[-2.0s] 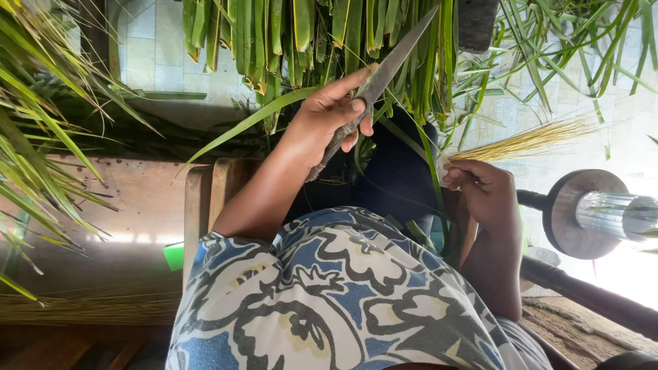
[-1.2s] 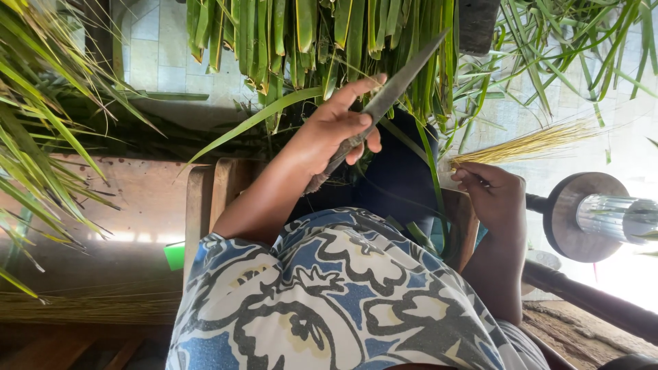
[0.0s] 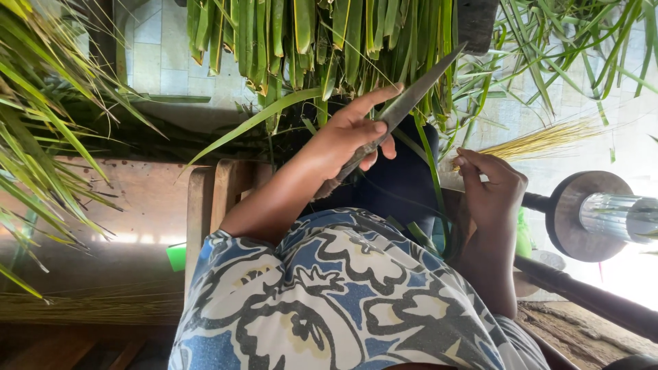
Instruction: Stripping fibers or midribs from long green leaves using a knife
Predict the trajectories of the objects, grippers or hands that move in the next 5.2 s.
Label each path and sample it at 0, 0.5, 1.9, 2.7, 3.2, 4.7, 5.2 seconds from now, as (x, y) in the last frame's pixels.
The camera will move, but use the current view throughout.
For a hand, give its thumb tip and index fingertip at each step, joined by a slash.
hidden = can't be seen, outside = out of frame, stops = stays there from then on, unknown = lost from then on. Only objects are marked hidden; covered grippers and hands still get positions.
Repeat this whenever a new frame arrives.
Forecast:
knife: (391, 119) (369, 93) (389, 106) (372, 94) (382, 105) (472, 158) (454, 147)
thin yellow leaf midrib: (403, 98) (404, 101) (399, 87) (412, 95) (405, 104) (502, 210) (423, 125)
left hand: (384, 127)/(398, 90) (362, 105)/(370, 64) (380, 118)/(395, 78) (364, 111)/(370, 60) (375, 117)/(389, 79) (447, 175)/(479, 148) (430, 164)/(459, 133)
right hand: (464, 158)/(462, 151) (473, 166)/(470, 160) (453, 160)/(447, 157) (463, 161)/(461, 157) (460, 160)/(458, 155) (493, 203)/(505, 207) (519, 200)/(528, 205)

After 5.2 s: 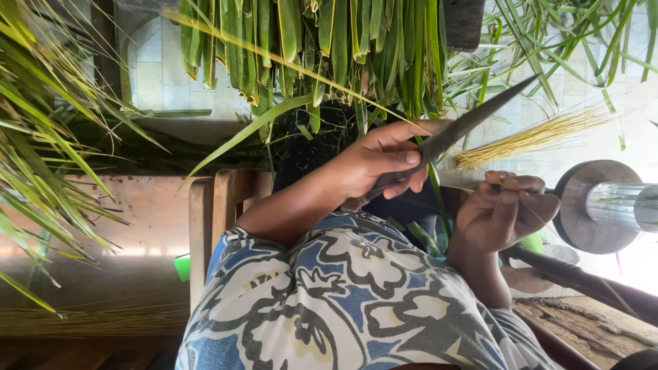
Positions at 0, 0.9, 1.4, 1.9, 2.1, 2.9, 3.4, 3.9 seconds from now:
knife: (439, 144) (325, 75) (438, 154) (426, 144) (409, 130) (360, 89) (385, 127) (358, 107)
thin yellow leaf midrib: (411, 123) (405, 93) (426, 110) (436, 124) (431, 120) (367, 69) (361, 74) (373, 95)
left hand: (417, 162)/(443, 130) (327, 86)/(336, 55) (422, 169)/(448, 132) (414, 155)/(435, 119) (399, 139)/(420, 103) (360, 103)/(363, 65) (380, 137)/(387, 102) (353, 117)/(362, 86)
right hand: (511, 194)/(521, 197) (583, 181)/(596, 192) (474, 153)/(488, 162) (465, 158)/(476, 164) (481, 160)/(493, 166) (446, 175)/(429, 191) (402, 120)/(399, 117) (424, 134)/(420, 127)

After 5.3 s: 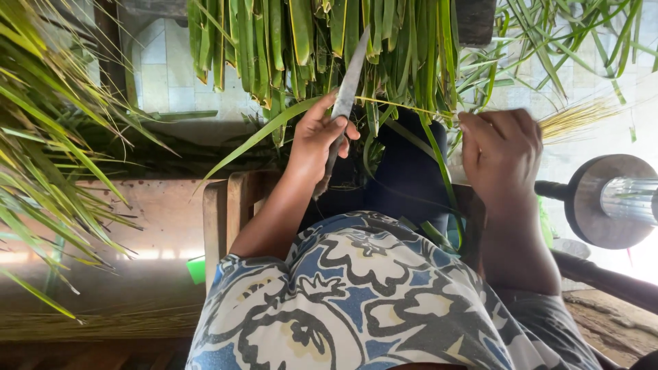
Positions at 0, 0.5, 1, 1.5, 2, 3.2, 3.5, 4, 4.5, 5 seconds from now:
knife: (342, 109) (355, 132) (393, 139) (380, 157) (360, 161) (365, 167) (379, 155) (370, 153) (346, 161) (356, 141)
thin yellow leaf midrib: (409, 108) (419, 85) (444, 98) (556, 120) (530, 147) hidden hidden hidden hidden hidden
long green palm leaf: hidden hidden hidden hidden hidden hidden hidden (406, 46) (432, 38) (443, 58)
left hand: (343, 121)/(339, 91) (359, 138)/(355, 114) (392, 148)/(388, 125) (383, 159)/(376, 143) (366, 156)/(358, 144) (365, 155)/(361, 153) (379, 149)/(380, 159) (372, 162)/(366, 151) (348, 171)/(344, 156) (357, 149)/(359, 135)
right hand: (470, 118)/(460, 121) (498, 73)/(470, 57) (417, 114)/(421, 105) (529, 124)/(532, 126) (524, 151)/(522, 150) (457, 178)/(461, 174) (458, 171)/(458, 170) (480, 108)/(470, 113) (448, 48)/(454, 71) (455, 86)/(460, 85)

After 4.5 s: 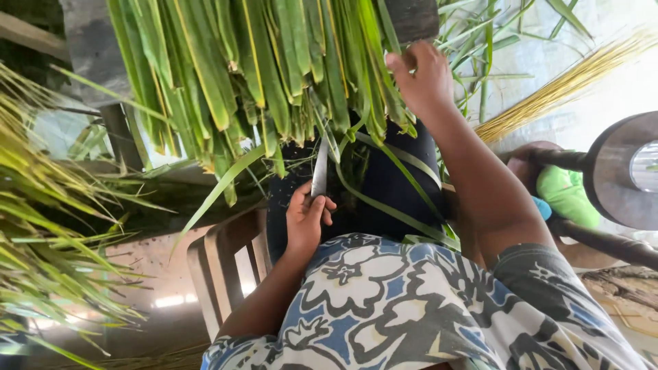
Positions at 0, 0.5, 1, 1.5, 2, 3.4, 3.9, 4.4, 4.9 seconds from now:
knife: (319, 187) (311, 174) (354, 159) (337, 180) (342, 191) (362, 205) (369, 203) (355, 203) (361, 200)
long green palm leaf: (389, 29) (398, 53) (286, 105) (201, 131) (260, 109) (329, 106) (285, 115) (343, 104) (313, 117)
left hand: (321, 197)/(317, 182) (314, 182)/(313, 167) (347, 173)/(352, 147) (335, 186)/(342, 161) (336, 204)/(347, 169) (357, 216)/(365, 179) (366, 209)/(371, 180) (349, 208)/(354, 177) (358, 211)/(358, 180)
right hand: (387, 50)/(408, 68) (396, 96)/(400, 94) (398, 168)/(360, 181) (380, 185)/(367, 199) (373, 188)/(374, 184) (384, 184)/(384, 178) (393, 188)/(388, 184) (385, 192)/(372, 202) (378, 203)/(373, 207)

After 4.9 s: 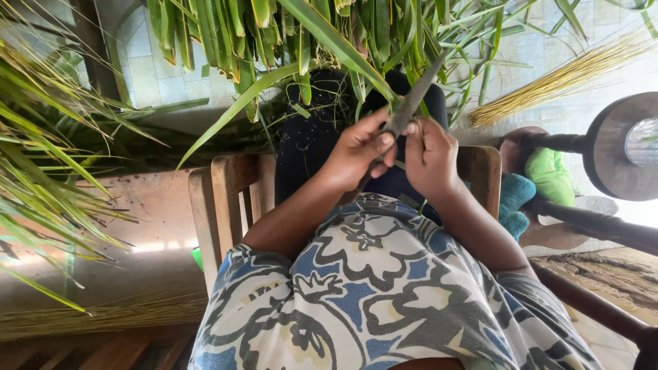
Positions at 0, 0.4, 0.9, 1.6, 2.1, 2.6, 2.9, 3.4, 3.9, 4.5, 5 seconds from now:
knife: (396, 124) (403, 153) (399, 142) (384, 104) (360, 94) (384, 107) (368, 103) (360, 95) (383, 114) (363, 99) (342, 86)
long green palm leaf: (341, 48) (352, 53) (358, 60) (355, 68) (355, 80) (363, 61) (366, 68) (367, 80) (371, 61) (375, 82) (360, 76)
left hand: (391, 136)/(395, 104) (390, 163)/(406, 126) (390, 153)/(401, 119) (376, 121)/(380, 92) (361, 111)/(365, 82) (380, 125)/(387, 97) (368, 118)/(373, 87) (359, 109)/(362, 82) (377, 130)/(386, 101) (360, 114)/(362, 85) (340, 99)/(338, 69)
right hand: (416, 126)/(406, 134) (417, 125)/(407, 147) (418, 130)/(412, 149) (409, 144)/(403, 158) (402, 163)/(402, 147) (386, 124)/(383, 142) (400, 136)/(385, 144) (413, 169)/(402, 177) (404, 133)/(391, 143) (416, 160)/(412, 162) (412, 152)/(404, 160)

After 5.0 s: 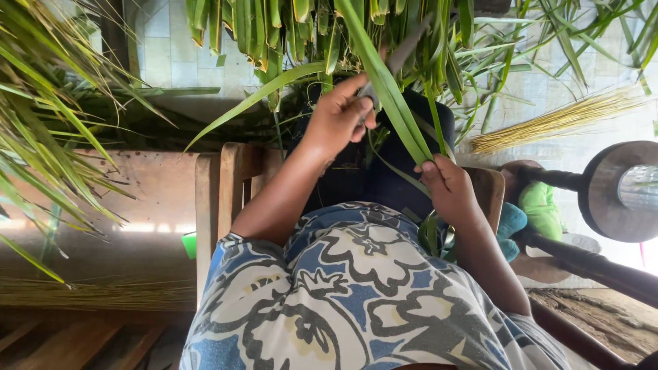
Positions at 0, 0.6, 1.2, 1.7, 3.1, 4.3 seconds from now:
knife: (368, 90) (264, 63) (357, 130) (406, 146) (367, 102) (325, 87)
long green palm leaf: (385, 84) (441, 98) (398, 64) (386, 80) (388, 114) (406, 121)
left hand: (365, 102)/(367, 74) (263, 53)/(255, 20) (352, 141)/(358, 116) (395, 157)/(413, 123) (360, 121)/(363, 81) (325, 95)/(318, 52)
right hand: (425, 164)/(415, 171) (469, 167)/(457, 173) (433, 126)/(434, 122) (425, 141)/(424, 138) (434, 189)/(433, 182) (488, 194)/(484, 194)

